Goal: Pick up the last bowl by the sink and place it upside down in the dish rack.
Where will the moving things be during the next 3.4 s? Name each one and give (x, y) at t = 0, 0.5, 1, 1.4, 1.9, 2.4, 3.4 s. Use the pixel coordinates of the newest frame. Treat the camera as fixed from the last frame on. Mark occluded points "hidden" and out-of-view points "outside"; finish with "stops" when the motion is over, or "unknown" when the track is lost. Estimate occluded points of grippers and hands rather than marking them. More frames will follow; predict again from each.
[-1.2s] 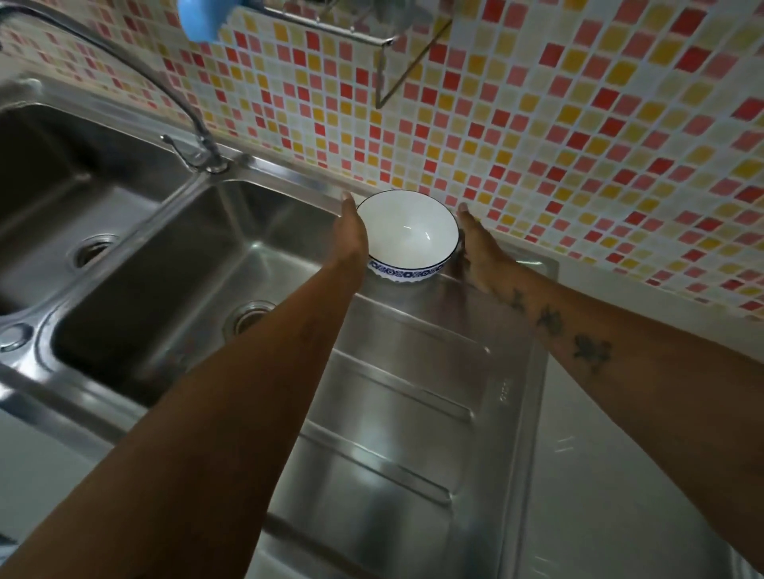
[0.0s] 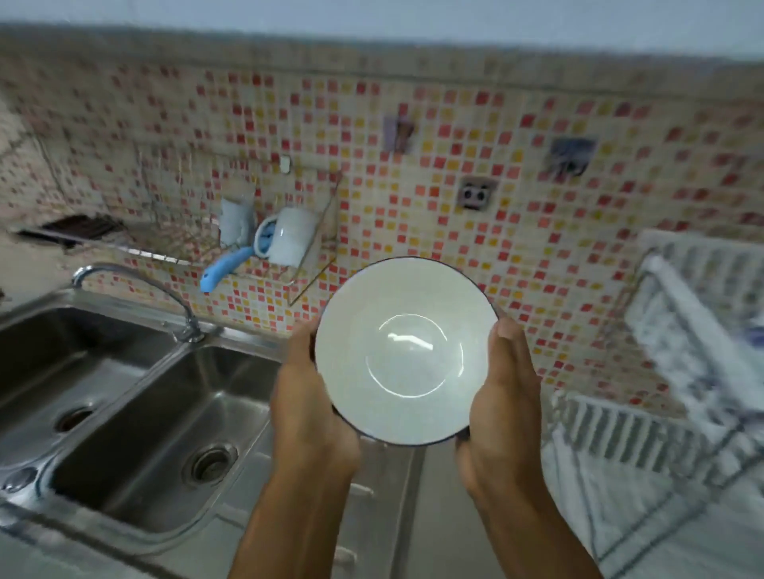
white bowl with blue pattern: (406, 351) outside hidden outside outside outside outside

